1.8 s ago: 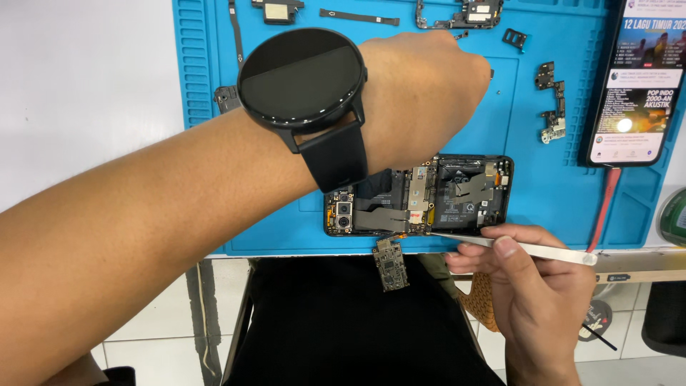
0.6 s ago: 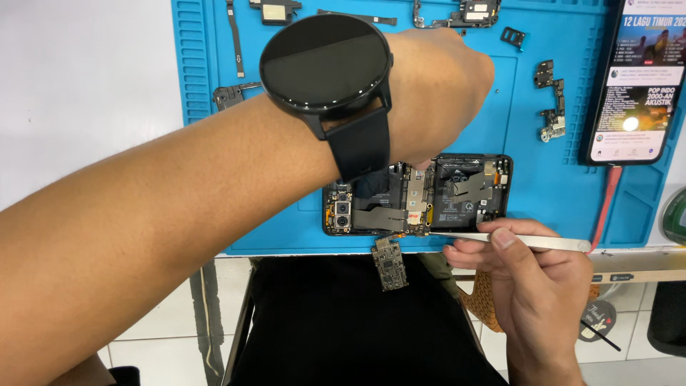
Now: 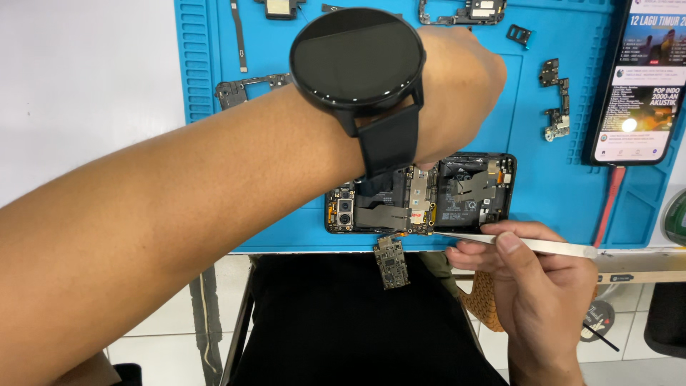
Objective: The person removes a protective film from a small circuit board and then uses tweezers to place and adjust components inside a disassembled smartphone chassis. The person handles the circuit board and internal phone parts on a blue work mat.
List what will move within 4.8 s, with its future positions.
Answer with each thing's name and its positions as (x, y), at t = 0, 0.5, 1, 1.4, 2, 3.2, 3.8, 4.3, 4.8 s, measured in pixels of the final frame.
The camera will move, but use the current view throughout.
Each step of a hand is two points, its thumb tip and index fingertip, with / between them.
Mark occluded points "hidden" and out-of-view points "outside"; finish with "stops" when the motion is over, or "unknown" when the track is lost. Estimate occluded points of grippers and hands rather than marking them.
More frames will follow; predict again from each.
metal tweezers: (517, 243) (514, 241) (582, 293) (449, 239) (465, 234) (474, 225) (471, 229) (468, 231) (477, 230)
left hand: (419, 158)/(439, 131) (405, 134)/(442, 125) (403, 121)/(434, 122) (399, 145)/(434, 122) (399, 139)/(434, 118) (402, 221)/(420, 207) (403, 209)/(410, 211) (409, 208)/(407, 215) (402, 213)/(406, 215)
right hand: (505, 234)/(489, 229) (509, 232)/(488, 229) (554, 313)/(566, 287) (429, 254)/(426, 249) (421, 242)/(432, 241) (423, 235)/(448, 240) (427, 235)/(440, 242) (428, 233)/(438, 240) (434, 237)/(445, 234)

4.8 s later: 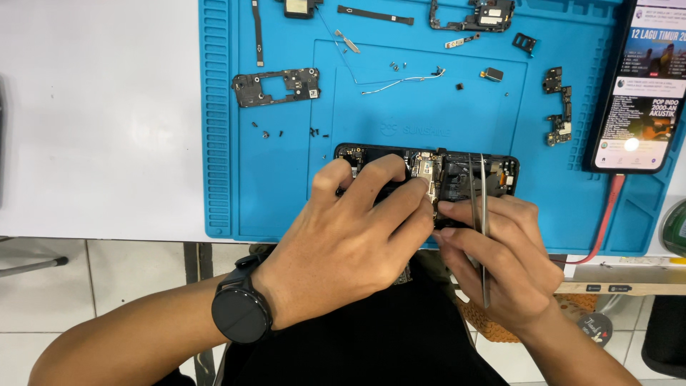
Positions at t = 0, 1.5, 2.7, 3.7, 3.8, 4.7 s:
metal tweezers: (481, 231) (507, 302) (528, 298) (505, 294) (503, 292) (500, 288)
left hand: (409, 209)/(413, 213) (434, 215)/(443, 199) (449, 222)/(452, 200) (434, 211)/(434, 202) (434, 211)/(434, 202) (422, 204)/(429, 199)
right hand: (438, 236)/(449, 234) (475, 278)/(489, 277) (491, 273)/(512, 271) (473, 267)/(485, 261) (470, 264)/(482, 258) (466, 269)/(475, 262)

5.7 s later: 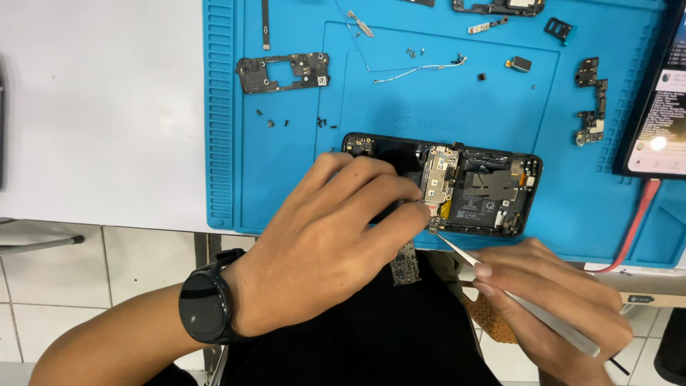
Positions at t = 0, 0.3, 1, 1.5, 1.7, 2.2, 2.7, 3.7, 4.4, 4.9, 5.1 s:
metal tweezers: (517, 296) (512, 294) (518, 281) (523, 282) (526, 282) (577, 291) (612, 258) outside (611, 190) (606, 192) (604, 193)
left hand: (405, 208)/(414, 218) (407, 210)/(416, 211) (415, 196)/(418, 202) (393, 206)/(421, 210) (412, 215)/(434, 197) (416, 215)/(432, 192) (432, 217)/(444, 182) (420, 226)/(420, 212) (377, 246)/(395, 162) (354, 222)/(373, 121) (350, 224)/(369, 123)
right hand: (476, 285)/(476, 268) (474, 290)/(473, 261) (480, 272)/(489, 248) (482, 266)/(491, 244) (482, 265)/(492, 245) (538, 274)/(553, 262) (585, 250)/(584, 224) outside/(685, 231) (580, 197)/(618, 233) (561, 156)/(541, 151) (522, 152)/(497, 136)

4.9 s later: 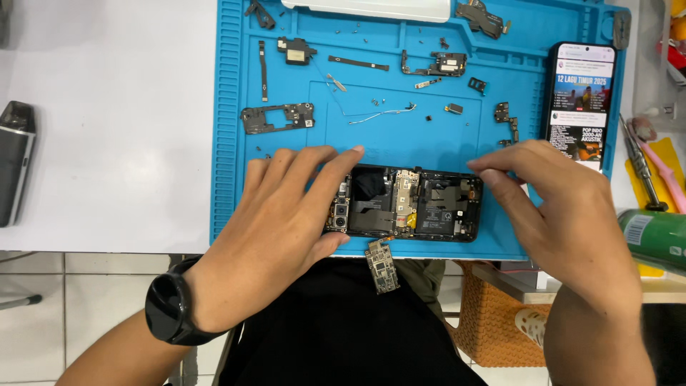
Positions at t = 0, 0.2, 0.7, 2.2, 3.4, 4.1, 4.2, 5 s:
metal tweezers: (530, 193) (520, 188) (485, 171) stops
disassembled smartphone chassis: (403, 204) (403, 204) (403, 204) (403, 204) (406, 196) (405, 180) (406, 182) (383, 207)
left hand: (344, 235)/(355, 153) (341, 237)/(353, 155) (316, 239)/(299, 207) (316, 242)/(311, 211) (333, 263)/(311, 190) (281, 167)/(343, 93) (279, 156)/(349, 82) (245, 159)/(339, 120)
right hand: (491, 175)/(478, 172) (465, 173)/(446, 163) (404, 314)/(413, 266) (453, 269)/(479, 258) (421, 245)/(447, 164) (407, 245)/(485, 189) (407, 248)/(484, 196) (394, 274)/(397, 256)

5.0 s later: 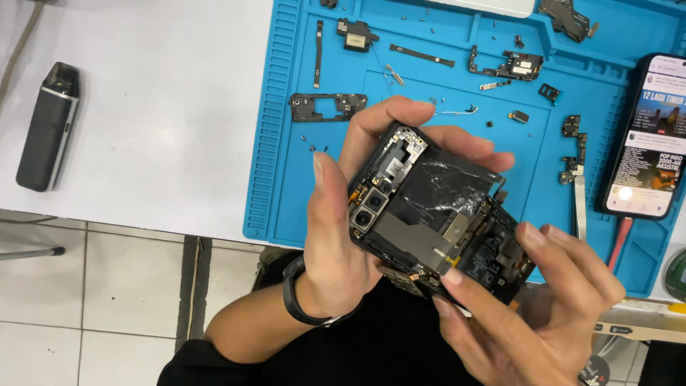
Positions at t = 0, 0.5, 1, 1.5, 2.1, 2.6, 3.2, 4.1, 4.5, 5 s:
disassembled smartphone chassis: (442, 218) (441, 230) (443, 234) (445, 228) (444, 230) (424, 203) (426, 209) (436, 226) (439, 225) (445, 223)
left hand: (321, 157)/(426, 122) (292, 188)/(410, 138) (291, 184)/(408, 141) (288, 179)/(405, 133) (290, 161)/(400, 122) (311, 176)/(383, 117) (307, 196)/(384, 126) (287, 205)/(390, 138) (286, 187)/(391, 132) (294, 173)/(398, 127)
right hand: (444, 290)/(451, 272) (435, 289)/(436, 308) (434, 286)/(432, 314) (433, 300)/(433, 309) (546, 324)/(603, 280) (467, 267)/(446, 241) (471, 265)/(467, 242) (487, 285)/(480, 267) (485, 288)/(479, 269) (486, 295)/(483, 272)

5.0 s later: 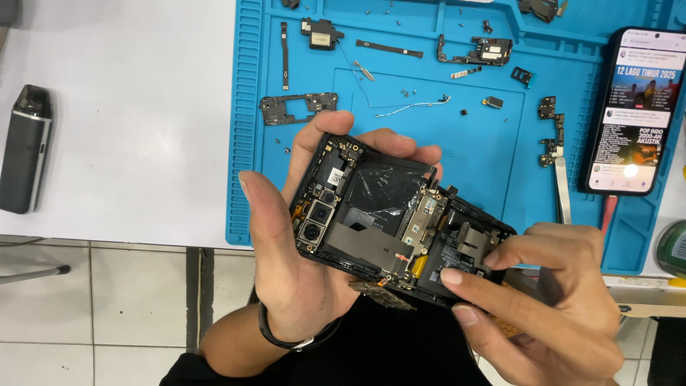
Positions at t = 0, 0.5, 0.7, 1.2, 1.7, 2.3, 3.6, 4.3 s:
disassembled smartphone chassis: (404, 220) (401, 217) (395, 218) (421, 233) (416, 246) (423, 255) (406, 238) (407, 213)
left hand: (245, 182)/(349, 127) (248, 159)/(341, 118) (241, 154)/(332, 111) (300, 180)/(375, 142) (311, 194)/(380, 163) (338, 203)/(397, 176) (278, 195)/(351, 150) (299, 178)/(351, 138)
right hand: (463, 287)/(457, 264) (472, 296)/(487, 271) (498, 296)/(525, 272) (430, 313)/(439, 267) (418, 307)/(419, 275) (414, 315)/(436, 290) (432, 301)/(439, 273) (437, 272)/(447, 245)

